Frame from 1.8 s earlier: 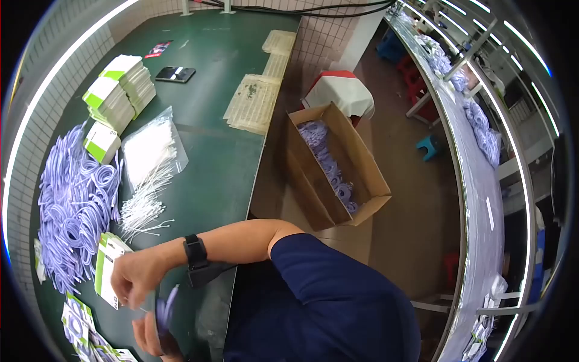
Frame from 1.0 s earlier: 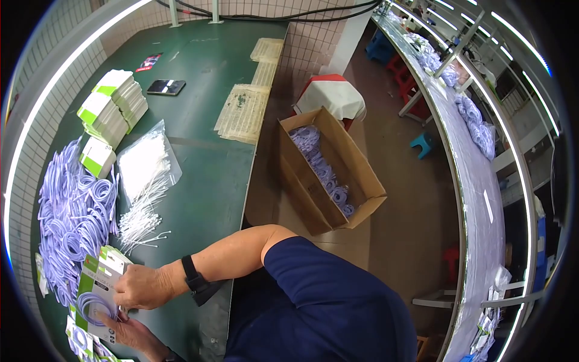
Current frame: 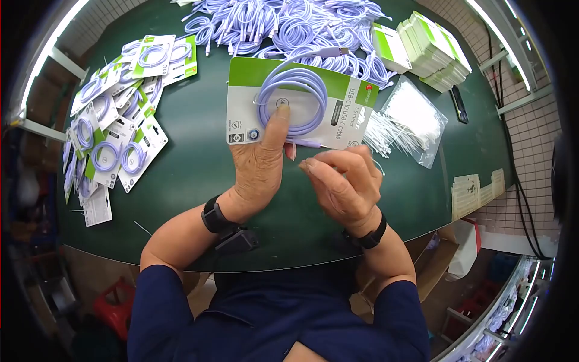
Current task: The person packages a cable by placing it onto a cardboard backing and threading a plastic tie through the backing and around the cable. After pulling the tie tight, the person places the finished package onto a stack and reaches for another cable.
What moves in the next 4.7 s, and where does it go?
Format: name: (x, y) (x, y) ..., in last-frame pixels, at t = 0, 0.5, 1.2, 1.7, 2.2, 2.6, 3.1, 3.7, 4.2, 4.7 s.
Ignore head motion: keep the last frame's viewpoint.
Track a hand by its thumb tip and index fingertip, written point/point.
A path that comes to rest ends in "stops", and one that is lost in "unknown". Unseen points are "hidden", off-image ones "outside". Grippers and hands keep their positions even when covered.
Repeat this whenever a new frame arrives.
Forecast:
green and white backing card: (300, 104) (302, 108) (305, 111) (316, 111) (319, 114) (314, 97) (308, 97) (305, 96) (306, 97) (309, 100)
coiled lavender cable: (291, 101) (303, 110) (303, 112) (316, 117) (318, 114) (312, 99) (306, 99) stops
white zip tie: (303, 154) (297, 156) (302, 157) (308, 158) (309, 145) (301, 137) (289, 149) (295, 159) (298, 157) (301, 159)
left hand: (285, 106)/(276, 100) (292, 118)/(286, 110) (298, 117)/(294, 109) (307, 125)/(303, 116) (307, 123)/(304, 109) (295, 111)/(286, 85) (291, 109)/(281, 82) (294, 108)/(294, 85) (293, 107)/(293, 87) (295, 110)/(294, 91)
right hand: (311, 162)/(315, 158) (306, 171)/(307, 168) (307, 156)/(308, 153) (306, 166)/(310, 162) (308, 153)/(320, 149) (303, 150)/(314, 147) (294, 156)/(300, 151) (287, 173)/(300, 175) (283, 177)/(302, 176) (284, 178)/(306, 174)

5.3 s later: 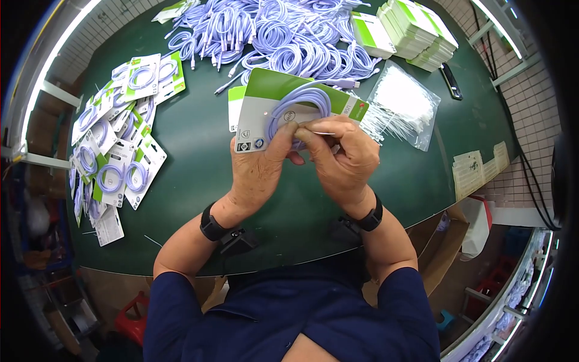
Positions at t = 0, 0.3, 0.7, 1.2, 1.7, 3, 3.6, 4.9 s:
white zip tie: (312, 131) (305, 130) (296, 132) (297, 145) (300, 153) (300, 160) (304, 158) (303, 156)
left hand: (293, 128)/(295, 118) (294, 131)/(297, 118) (286, 122)/(288, 108) (289, 127)/(289, 111) (283, 122)/(279, 104) (284, 120)/(285, 111) stops
right hand: (300, 135)/(312, 129) (303, 133)/(313, 127) (303, 132)/(301, 123) (306, 156)/(294, 153) (304, 164)/(304, 166) (303, 156)/(310, 158) (308, 150)/(318, 150) (307, 146)/(318, 145)

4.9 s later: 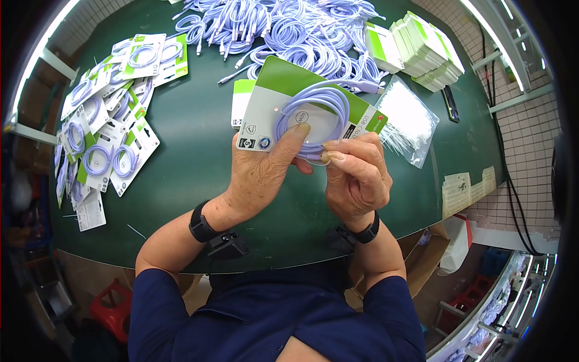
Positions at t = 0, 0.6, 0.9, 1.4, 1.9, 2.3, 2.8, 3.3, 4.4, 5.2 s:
green and white backing card: (308, 109) (308, 110) (310, 111) (313, 120) (331, 137) (338, 155) (334, 152) (328, 152) (282, 197) (300, 139)
coiled lavender cable: (312, 119) (311, 120) (312, 116) (309, 120) (326, 139) (333, 159) (328, 155) (322, 156) (297, 222) (296, 142)
white zip tie: (318, 163) (313, 165) (307, 158) (310, 157) (315, 177) (308, 179) (310, 174) (311, 175) (302, 183) (293, 166)
left hand: (303, 127)/(305, 112) (304, 128)/(303, 114) (302, 128)/(303, 120) (298, 128)/(299, 113) (311, 142)/(314, 119) (321, 160)/(323, 135) (319, 159)/(318, 131) (315, 160)/(318, 131) (289, 192)/(284, 182) (277, 147)/(288, 138)
right hand: (322, 154)/(335, 155) (317, 151)/(326, 151) (315, 144)/(316, 146) (314, 153)/(321, 144) (387, 106)/(384, 99) (359, 143)/(334, 131) (332, 136)/(320, 126) (332, 129)/(328, 136) (314, 171)/(315, 172) (343, 114)/(329, 115)

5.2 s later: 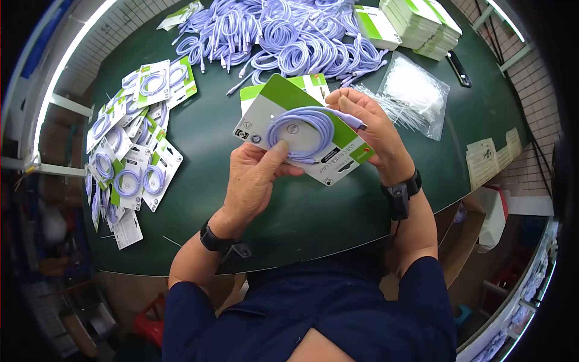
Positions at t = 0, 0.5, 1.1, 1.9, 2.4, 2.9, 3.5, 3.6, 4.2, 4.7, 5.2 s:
green and white backing card: (303, 130) (292, 125) (290, 164) (287, 158) (290, 161) (306, 168) (312, 169) (312, 169) (330, 175) (323, 175) (329, 180)
coiled lavender cable: (299, 134) (282, 121) (282, 166) (286, 160) (287, 164) (299, 173) (303, 173) (304, 174) (322, 179) (314, 179) (321, 182)
white zip tie: (300, 157) (284, 147) (287, 181) (282, 144) (282, 146) (291, 154) (299, 154) (301, 153) (320, 158) (312, 159) (317, 162)
white zip tie: hidden hidden hidden hidden hidden hidden (351, 119) (353, 119) (368, 105) (340, 128) (326, 131)
left hand: (282, 142)/(292, 131) (243, 125)/(240, 106) (273, 161)/(278, 136) (275, 166)/(274, 154) (274, 167)/(275, 159) (286, 174)/(285, 172) (287, 175)/(289, 174) (288, 175)/(290, 173) (305, 180)/(308, 177) (300, 180)/(300, 177) (304, 182)/(305, 179)
right hand: (338, 98)/(327, 102) (325, 120)/(325, 103) (299, 154)/(294, 129) (299, 152)/(300, 144) (299, 157)/(299, 150) (334, 132)/(334, 126) (357, 124)/(363, 123) (359, 121)/(365, 120) (369, 104)/(365, 98) (334, 118)/(328, 113) (325, 122)/(326, 125)

